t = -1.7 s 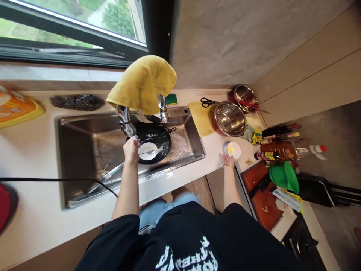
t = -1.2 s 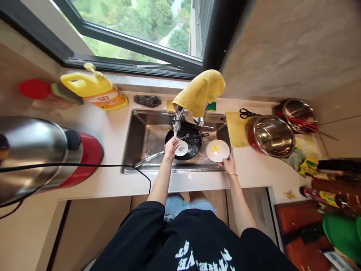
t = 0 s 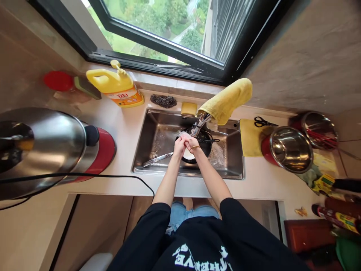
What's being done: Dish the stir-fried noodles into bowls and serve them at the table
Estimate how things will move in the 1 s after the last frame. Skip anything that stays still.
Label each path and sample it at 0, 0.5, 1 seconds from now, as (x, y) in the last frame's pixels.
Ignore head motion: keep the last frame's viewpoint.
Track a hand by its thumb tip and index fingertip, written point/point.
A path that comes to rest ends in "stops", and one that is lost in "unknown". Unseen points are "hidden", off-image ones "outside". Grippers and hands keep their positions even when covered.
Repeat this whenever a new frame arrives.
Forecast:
left hand: (187, 137)/(188, 137) (196, 149)/(194, 147) (245, 183)/(245, 178)

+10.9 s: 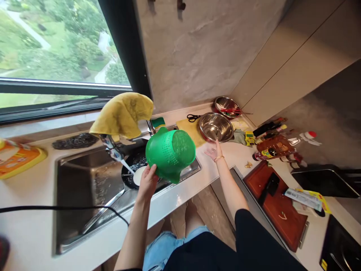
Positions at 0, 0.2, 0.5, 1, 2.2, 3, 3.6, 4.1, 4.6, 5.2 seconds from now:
green plastic colander: (170, 153) (166, 166) (138, 192) outside (84, 213) (210, 117) stops
empty steel basin with red outside: (216, 127) (218, 126) (208, 147) (132, 174) (191, 145) (209, 121) (205, 124) stops
black cleaver: (270, 187) (270, 187) (270, 187) (270, 187) (270, 187) (270, 187) (270, 187) (268, 187) (181, 167) (130, 168)
left hand: (155, 165)/(157, 160) (150, 177)/(150, 172) (121, 219)/(119, 211) outside outside/(59, 253) (210, 130)/(213, 130) (238, 156)/(239, 154) (252, 186)/(257, 185) (162, 191)/(163, 188) (108, 209)/(112, 202)
right hand: (216, 140)/(212, 143) (217, 134)/(216, 134) (216, 163)/(218, 160) (157, 177)/(157, 172) (207, 159)/(215, 149) (220, 129)/(221, 128) (248, 173)/(250, 175) (266, 205)/(270, 203) (202, 181)/(198, 175) (145, 177)/(143, 174)

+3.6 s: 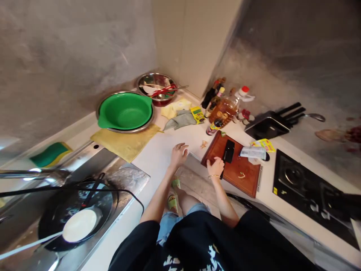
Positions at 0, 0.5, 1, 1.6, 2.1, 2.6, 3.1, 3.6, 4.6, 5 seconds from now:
black cleaver: (228, 154) (228, 159) (117, 196) (33, 240) (17, 244) (38, 246) (28, 238) (21, 253) (38, 240) (48, 229)
left hand: (184, 149)/(187, 145) (206, 175)/(210, 172) (75, 262)/(77, 255) outside outside (8, 240)/outside outside (2, 237)/outside (32, 248)/(38, 228) outside
right hand: (203, 159)/(206, 160) (226, 182)/(230, 177) (143, 205)/(138, 199) (52, 250)/(48, 246) (15, 256)/(15, 267) outside (14, 261)/(21, 265) outside (45, 252)/(48, 241) (58, 243)/(57, 235)

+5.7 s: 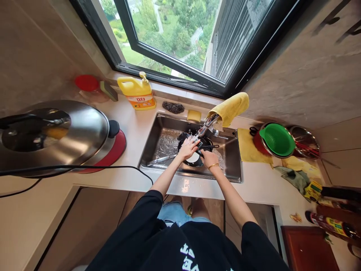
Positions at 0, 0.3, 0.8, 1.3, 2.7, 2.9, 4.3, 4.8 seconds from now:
black cleaver: (193, 145) (194, 145) (191, 143) (192, 145) (242, 169) (263, 187) outside hidden
left hand: (197, 147)/(199, 141) (185, 139)/(180, 134) (201, 152)/(204, 144) (199, 150)/(202, 142) (229, 140)/(227, 141) (235, 154)/(234, 144) outside outside
right hand: (201, 157)/(201, 152) (204, 159)/(203, 154) (203, 156)/(202, 152) (203, 156)/(203, 152) (242, 187)/(240, 187) (262, 204)/(259, 204) outside unknown

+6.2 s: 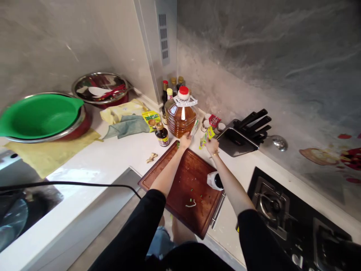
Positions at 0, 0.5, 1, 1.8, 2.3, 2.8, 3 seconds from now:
yellow seasoning packet: (208, 136) (199, 136) (197, 128) (197, 132) (199, 131) (198, 131) (196, 132)
green vegetable scrap: (178, 144) (182, 146) (180, 147) (172, 179) stops
left hand: (189, 136)/(190, 133) (178, 147)/(179, 144) (176, 147)/(175, 147) (166, 188)/(165, 189) (162, 183)/(163, 183) (160, 181)/(162, 180) (160, 179)/(162, 178)
right hand: (207, 138)/(205, 143) (192, 144)/(196, 135) (190, 138)/(193, 129) (195, 135)/(198, 127) (189, 138)/(199, 131) (190, 134)/(197, 128) (187, 142)/(198, 134)

